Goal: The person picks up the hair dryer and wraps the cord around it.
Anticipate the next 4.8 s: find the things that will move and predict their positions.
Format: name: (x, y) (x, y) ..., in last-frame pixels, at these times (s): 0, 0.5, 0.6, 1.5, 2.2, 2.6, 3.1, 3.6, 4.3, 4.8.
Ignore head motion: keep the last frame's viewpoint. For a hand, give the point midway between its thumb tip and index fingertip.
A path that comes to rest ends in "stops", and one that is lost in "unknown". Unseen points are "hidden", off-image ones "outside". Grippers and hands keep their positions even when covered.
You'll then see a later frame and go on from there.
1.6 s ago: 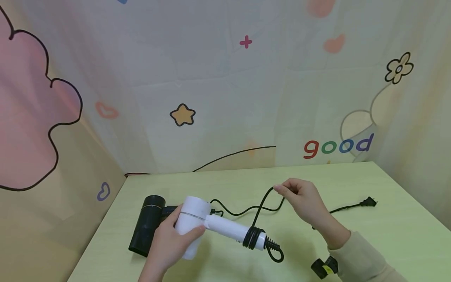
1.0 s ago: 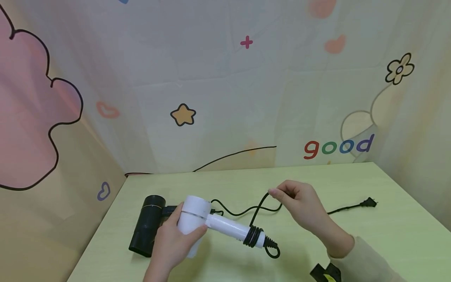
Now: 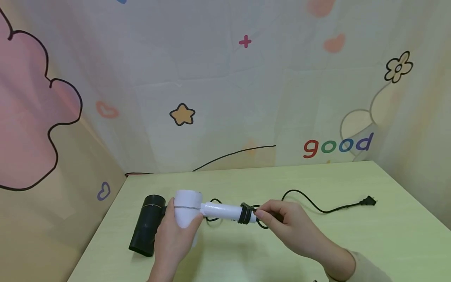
white hair dryer with cord: (204, 209) (200, 204) (200, 203) (195, 199) (195, 197) (196, 198) (202, 201) (205, 205) (209, 212) (213, 219)
left hand: (191, 202) (187, 198) (187, 198) (183, 195) (182, 194) (183, 194) (190, 196) (195, 198) (200, 202) (204, 206)
right hand: (256, 212) (253, 225) (253, 228) (245, 243) (238, 237) (240, 235) (249, 231) (254, 221) (265, 212) (266, 206)

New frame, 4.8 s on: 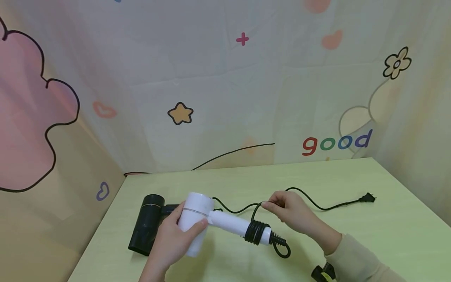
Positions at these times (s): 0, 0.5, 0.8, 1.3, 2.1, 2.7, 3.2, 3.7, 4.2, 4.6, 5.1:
white hair dryer with cord: (213, 218) (213, 218) (213, 218) (210, 214) (205, 206) (204, 205) (205, 207) (208, 207) (212, 208) (216, 210) (221, 209)
left hand: (203, 205) (203, 205) (202, 205) (199, 202) (191, 199) (191, 198) (191, 200) (195, 200) (200, 201) (205, 201) (212, 201)
right hand: (265, 204) (265, 202) (262, 206) (257, 214) (243, 222) (241, 220) (239, 219) (241, 215) (244, 214) (247, 214) (253, 210)

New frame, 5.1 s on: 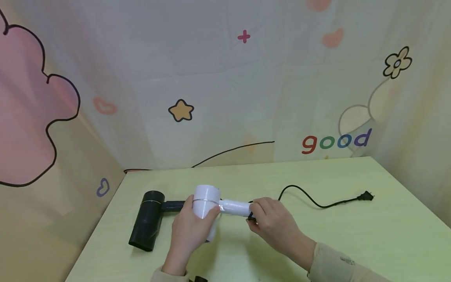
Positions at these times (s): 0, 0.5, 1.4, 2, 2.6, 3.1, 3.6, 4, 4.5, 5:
white hair dryer with cord: (221, 205) (234, 205) (305, 161) (321, 147) (312, 159) (315, 163) stops
left hand: (212, 198) (224, 192) (185, 189) (168, 197) (166, 199) (166, 200) (161, 200) stops
right hand: (252, 207) (259, 219) (316, 192) (329, 170) (319, 176) (317, 180) (317, 178) (311, 168) (297, 170) (273, 178)

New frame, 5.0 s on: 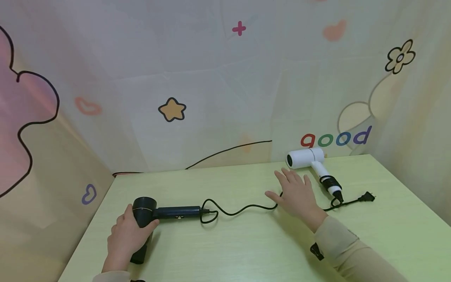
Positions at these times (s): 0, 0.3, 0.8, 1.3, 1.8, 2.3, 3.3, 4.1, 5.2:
black hair dryer with cord: (152, 214) (152, 214) (152, 214) (152, 214) (152, 217) (156, 216) (181, 223) (190, 227) (183, 216)
left hand: (152, 208) (150, 207) (149, 209) (148, 215) (150, 219) (154, 217) (179, 216) (186, 217) (183, 212)
right hand: (271, 180) (254, 187) (233, 199) (227, 212) (236, 223) (244, 231) (255, 222) (259, 206) (241, 270)

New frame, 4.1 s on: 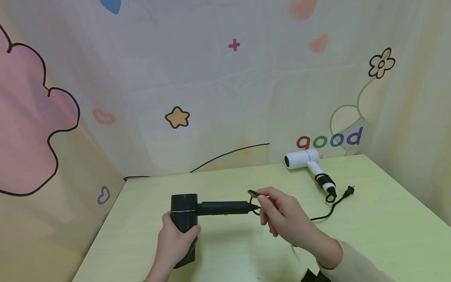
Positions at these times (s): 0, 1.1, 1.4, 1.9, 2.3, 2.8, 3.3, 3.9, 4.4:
black hair dryer with cord: (194, 212) (188, 205) (190, 207) (194, 211) (201, 216) (207, 228) (212, 235) (208, 233) (200, 224)
left hand: (191, 212) (188, 207) (189, 208) (193, 212) (198, 214) (203, 223) (208, 228) (206, 225) (197, 217)
right hand: (254, 197) (240, 256) (243, 245) (242, 240) (245, 238) (247, 224) (250, 212) (250, 204) (247, 206)

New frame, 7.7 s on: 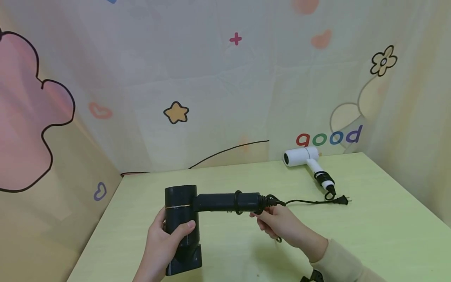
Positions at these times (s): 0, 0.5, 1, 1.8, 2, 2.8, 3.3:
black hair dryer with cord: (192, 207) (193, 208) (202, 218) (203, 214) (201, 212) (186, 204) (174, 198)
left hand: (191, 205) (191, 205) (199, 211) (199, 207) (197, 206) (182, 200) (173, 196)
right hand: (253, 210) (263, 196) (265, 196) (257, 202) (256, 202) (255, 215) (252, 238)

